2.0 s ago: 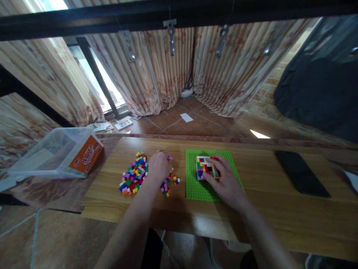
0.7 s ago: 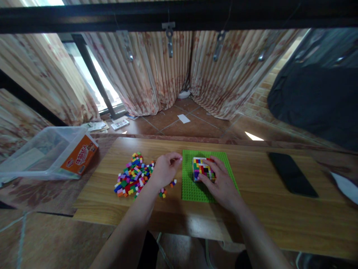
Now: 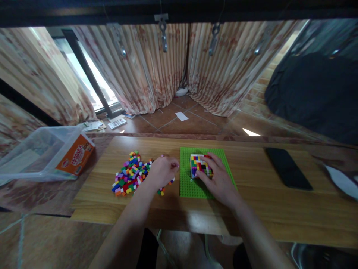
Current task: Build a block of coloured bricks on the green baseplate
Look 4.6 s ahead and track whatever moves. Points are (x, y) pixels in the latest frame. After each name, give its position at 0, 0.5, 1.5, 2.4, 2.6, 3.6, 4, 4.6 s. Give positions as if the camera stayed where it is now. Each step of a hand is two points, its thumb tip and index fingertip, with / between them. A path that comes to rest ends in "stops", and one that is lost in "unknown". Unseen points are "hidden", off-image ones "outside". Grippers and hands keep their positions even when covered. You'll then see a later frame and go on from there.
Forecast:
green baseplate with multicoloured brick block: (204, 171) (204, 171) (204, 171) (204, 171) (204, 171) (204, 171) (212, 172) (208, 178)
small lilac brick: (176, 166) (191, 174) (194, 175) (192, 174) (192, 174) (193, 173) (198, 173) hidden
left hand: (176, 167)/(179, 171) (188, 174)/(193, 177) (194, 176)/(193, 178) (192, 177)/(192, 180) (192, 177)/(191, 180) (190, 176)/(192, 181) (196, 175)/(198, 176) (194, 171)/(199, 163)
right hand: (198, 172)/(199, 159) (198, 171)/(199, 159) (198, 171)/(199, 159) (197, 172)/(200, 158) (197, 172)/(199, 157) (194, 169)/(199, 157) (209, 163)/(211, 156) (217, 163)/(217, 163)

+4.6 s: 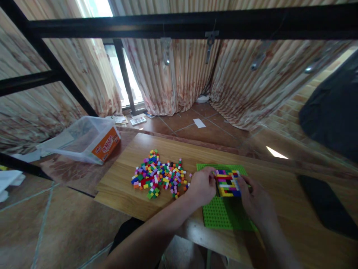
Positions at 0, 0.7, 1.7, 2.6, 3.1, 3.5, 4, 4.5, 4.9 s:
green baseplate with multicoloured brick block: (227, 193) (215, 189) stops
left hand: (212, 181)/(218, 174) (204, 177)/(208, 172) (211, 187)/(215, 176) (206, 176)/(212, 178) (157, 151)/(158, 146) (160, 155)/(162, 155) (193, 159)/(197, 160) (212, 165)/(211, 161) (209, 165)/(212, 164)
right hand: (239, 178)/(237, 178) (222, 176)/(227, 174) (229, 177)/(235, 177) (228, 177)/(235, 177) (227, 177)/(233, 176) (227, 176)/(230, 173) (228, 175)/(228, 173) (227, 174)/(229, 171) (225, 176)/(227, 168)

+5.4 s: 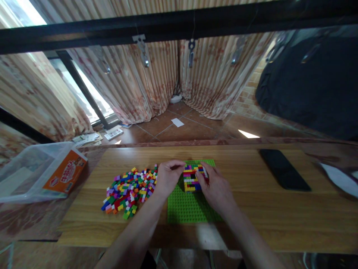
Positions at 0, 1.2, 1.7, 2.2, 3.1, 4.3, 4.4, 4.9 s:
small yellow brick: hidden hidden hidden hidden (145, 170) (181, 169) (182, 169) (184, 168)
left hand: (185, 167)/(187, 165) (154, 159)/(160, 157) (130, 174)/(136, 169) (132, 170)/(136, 166) (141, 171)/(146, 172) (180, 171)/(184, 172) stops

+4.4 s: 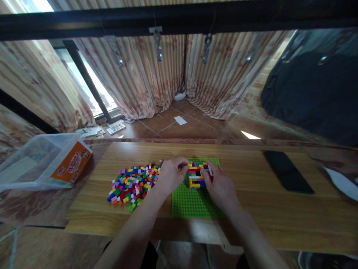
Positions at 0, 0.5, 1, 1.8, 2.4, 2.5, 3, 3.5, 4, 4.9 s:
left hand: (187, 167)/(190, 168) (187, 167)/(189, 168) (187, 167)/(189, 168) (188, 164)/(189, 169) (168, 158)/(171, 162) (160, 159)/(164, 160) (149, 170)/(156, 168) (149, 165)/(154, 163) (153, 159)/(154, 166) (153, 165)/(159, 169)
right hand: (203, 169)/(206, 161) (201, 170)/(204, 160) (195, 174)/(193, 165) (194, 175)/(193, 166) (194, 176)/(199, 161) (195, 177)/(199, 161) (193, 183)/(196, 166) stops

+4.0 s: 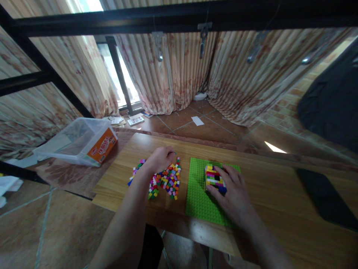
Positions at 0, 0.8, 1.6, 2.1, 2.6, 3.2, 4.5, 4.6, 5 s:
small dark green brick: hidden hidden (172, 159) (175, 161) (195, 165) (221, 167) (214, 165) stops
left hand: (173, 154)/(172, 161) (172, 160)/(176, 165) (170, 157)/(174, 162) (173, 159)/(177, 163) (196, 168)/(203, 153) (204, 169)/(209, 157) (203, 178)/(210, 171) (204, 178)/(210, 172) (197, 171)/(205, 161)
right hand: (209, 185)/(215, 169) (208, 184)/(214, 169) (208, 184)/(213, 169) (208, 184)/(213, 169) (213, 178)/(210, 165) (223, 172)/(219, 167) (213, 168)/(211, 165) (217, 167)/(215, 162) (228, 165)/(224, 160)

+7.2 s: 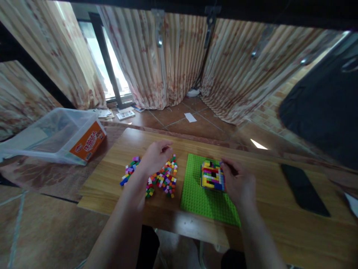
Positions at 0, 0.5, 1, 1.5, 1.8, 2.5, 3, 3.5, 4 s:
small dark brick: (221, 162) (214, 162) (213, 163) (214, 163) stops
small light purple brick: hidden hidden hidden hidden hidden hidden (170, 183) (183, 169) (222, 166)
right hand: (224, 164)/(221, 161) (215, 164)/(212, 163) (215, 165)/(211, 162) (214, 165)/(209, 163) (214, 166)/(210, 161) (170, 183)/(167, 184) (171, 181)/(170, 180) (183, 171)/(181, 172) (225, 165)/(221, 162)

